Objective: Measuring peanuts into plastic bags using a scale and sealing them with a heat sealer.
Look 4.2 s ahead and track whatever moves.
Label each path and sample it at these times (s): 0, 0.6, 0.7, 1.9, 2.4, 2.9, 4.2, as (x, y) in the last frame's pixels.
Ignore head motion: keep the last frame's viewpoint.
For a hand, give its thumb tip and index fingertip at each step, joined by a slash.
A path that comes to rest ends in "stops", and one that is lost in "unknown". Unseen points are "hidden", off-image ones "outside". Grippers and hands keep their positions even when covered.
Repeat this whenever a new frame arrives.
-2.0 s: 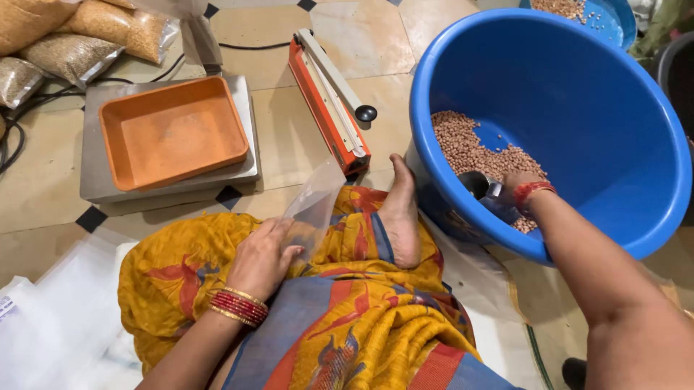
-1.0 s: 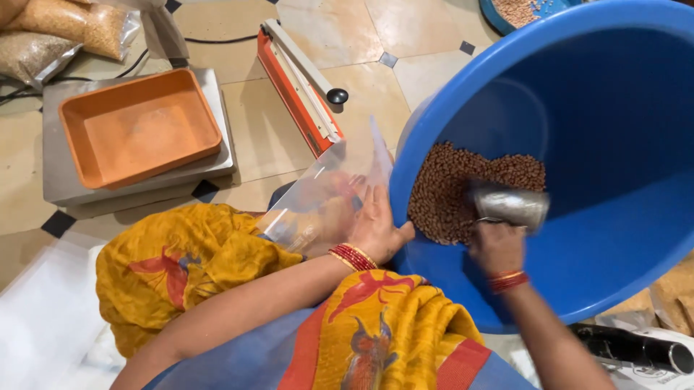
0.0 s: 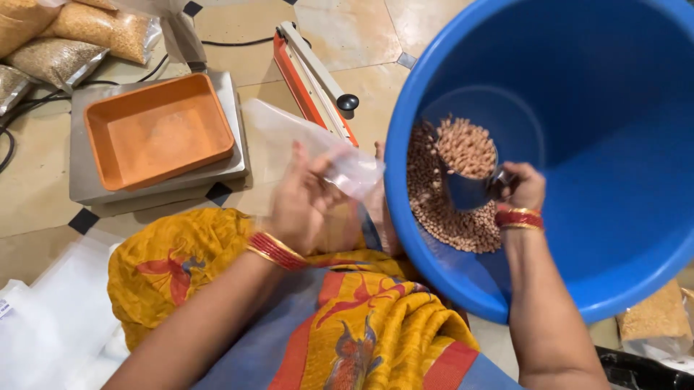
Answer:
steel mug: (470, 168) (536, 120) (548, 115) (565, 70) (520, 195) (458, 187) (495, 85)
clear plastic bag for peanuts: (314, 152) (496, 41) (476, 61) (450, 106) (493, 86) hidden (179, 98)
left hand: (298, 146)/(353, 151) (497, 87)/(508, 65) (474, 106)/(495, 79) (440, 110)/(432, 75) (536, 46)/(515, 25) unknown
right hand: (513, 163)/(510, 167) (612, 96)/(603, 111) (630, 89)/(620, 101) (512, 95)/(525, 97) (490, 191)/(494, 184) (461, 166)/(463, 168) (554, 69)/(552, 76)

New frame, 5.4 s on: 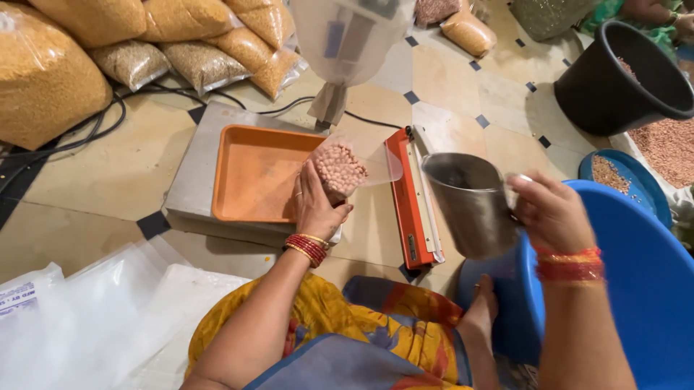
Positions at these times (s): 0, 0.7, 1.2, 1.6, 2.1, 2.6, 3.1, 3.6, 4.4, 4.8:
steel mug: (472, 204) (565, 341) (556, 376) (523, 338) (599, 288) (578, 223) (392, 159) (400, 169) (577, 322) (573, 322)
clear plastic bag for peanuts: (338, 171) (340, 162) (342, 156) (332, 162) stops
left hand: (352, 207)/(306, 160) (336, 211)/(305, 172) (335, 213)/(308, 173) (325, 214)/(295, 177) (370, 260)/(357, 248) (367, 265)/(356, 258) (372, 259)/(362, 254) (372, 257)/(362, 250) (368, 252)/(357, 253) (368, 252)/(357, 254)
right hand: (524, 181)/(521, 186) (555, 320)/(563, 315) (524, 362)/(540, 353) (553, 346)/(548, 336) (659, 314)/(660, 332) (646, 234)/(639, 243) (381, 142)/(396, 135) (437, 144)/(440, 155) (494, 267)/(469, 269) (485, 276)/(485, 273)

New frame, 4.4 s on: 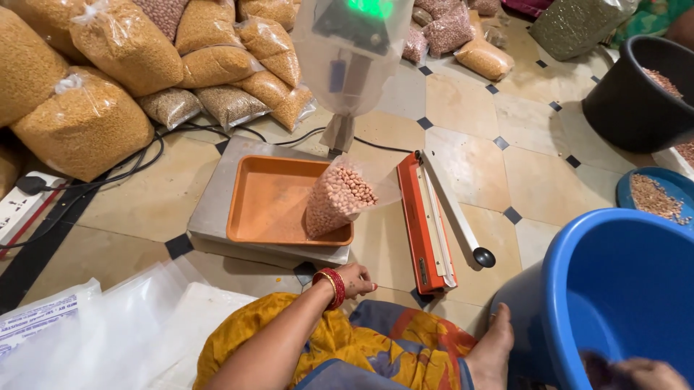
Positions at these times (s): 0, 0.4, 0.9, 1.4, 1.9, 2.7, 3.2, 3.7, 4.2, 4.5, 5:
left hand: (377, 286)/(366, 287) (376, 286)/(366, 288) (375, 287)/(365, 289) (380, 283)/(370, 285) (383, 281)/(376, 277) (381, 274)/(373, 275) (375, 272)/(367, 274) (378, 268)/(369, 272) (383, 268)/(376, 266) stops
right hand: (506, 306)/(482, 306) (501, 313)/(503, 308) (515, 325)/(507, 330) (607, 286)/(599, 300) (381, 170)/(382, 177) (558, 289)/(552, 301) (499, 298)/(495, 298) (583, 273)/(575, 283) (393, 159)/(395, 165) (346, 158)/(361, 163) (337, 140)/(350, 147)

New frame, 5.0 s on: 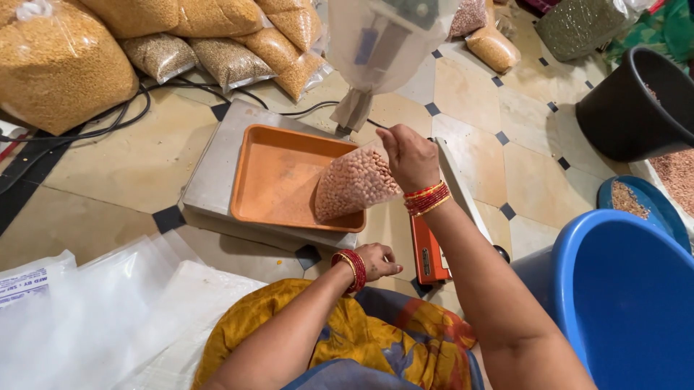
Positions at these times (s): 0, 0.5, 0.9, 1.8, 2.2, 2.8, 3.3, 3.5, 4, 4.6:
clear plastic bag for peanuts: (355, 184) (355, 184) (355, 184) (355, 184) (360, 164) (424, 213) (415, 252) (411, 252) (401, 249) (394, 244)
left hand: (401, 269)/(390, 264) (402, 268)/(390, 263) (401, 265)/(390, 262) (385, 242)/(386, 230) (378, 178)/(369, 176) (484, 193)/(463, 188) (408, 227)/(405, 224) (396, 226)/(404, 208) (382, 208)/(381, 213) (382, 203)/(382, 210)
right hand: (379, 131)/(391, 140) (390, 120)/(397, 132) (458, 106)/(452, 117) (396, 261)/(397, 259) (381, 254)/(381, 252) (460, 222)/(441, 213) (459, 253)/(452, 252) (454, 252)/(448, 252) (448, 257)/(441, 261) (413, 246)/(423, 238)

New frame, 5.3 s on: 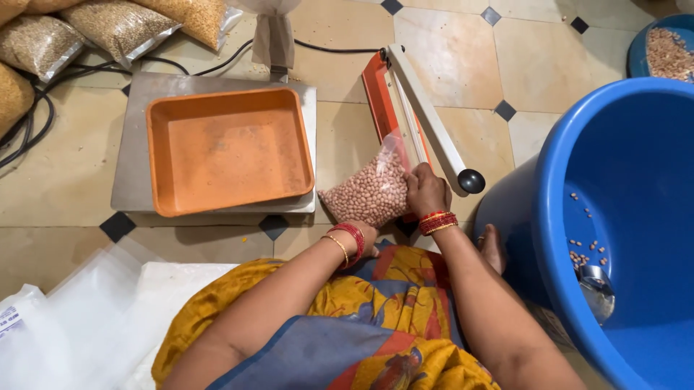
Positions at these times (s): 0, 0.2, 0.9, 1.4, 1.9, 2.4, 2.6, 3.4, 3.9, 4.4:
clear plastic bag for peanuts: (371, 190) (370, 186) (371, 165) (374, 162) (368, 159) (373, 159) (373, 165) (367, 161) (368, 160) (367, 153)
left hand: (379, 256)/(371, 241) (377, 253)/(372, 234) (365, 213)/(357, 207) (369, 216)/(358, 204) (369, 216)/(356, 205) (372, 214)/(360, 202) (396, 228)/(389, 204) (361, 201)/(341, 181) (362, 199)/(347, 183) (365, 191)/(341, 173)
right hand: (408, 173)/(415, 175) (410, 170)/(417, 173) (419, 153)/(426, 167) (505, 144)/(480, 147) (455, 159)/(454, 170) (458, 157)/(453, 169) (458, 158)/(453, 169) (457, 151)/(444, 153) (366, 186)/(370, 176) (399, 159)/(396, 173)

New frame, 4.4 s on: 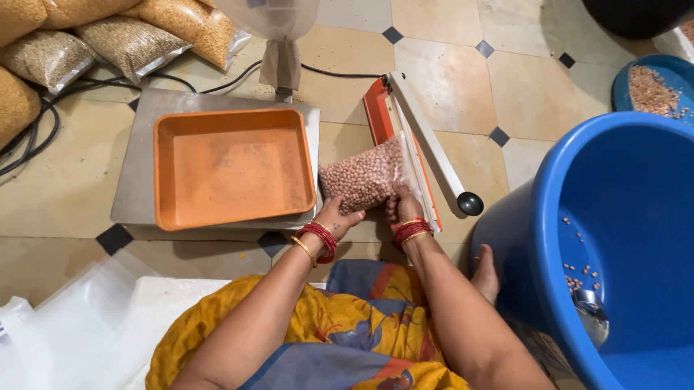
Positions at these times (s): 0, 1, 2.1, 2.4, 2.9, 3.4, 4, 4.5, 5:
clear plastic bag for peanuts: (367, 177) (332, 339) hidden hidden hidden hidden hidden hidden hidden
empty clear plastic bag: hidden hidden hidden (99, 309) (95, 320) (72, 343) (313, 303) (305, 275) (298, 319)
left hand: (363, 214)/(340, 195) (288, 337)/(324, 307) (149, 311)/(141, 293) (133, 362)/(92, 352) (104, 385)/(87, 366) (132, 358)/(124, 370) outside/(382, 360) (337, 366)/(290, 358) (366, 379)/(344, 381)
right hand: (397, 183)/(393, 197) (392, 241)/(384, 259) (384, 304)/(383, 308) (379, 300)/(386, 295) (377, 301)/(385, 296) (376, 305)/(384, 299) (361, 270)/(351, 260) (391, 286)/(394, 252) (370, 314)/(390, 259)

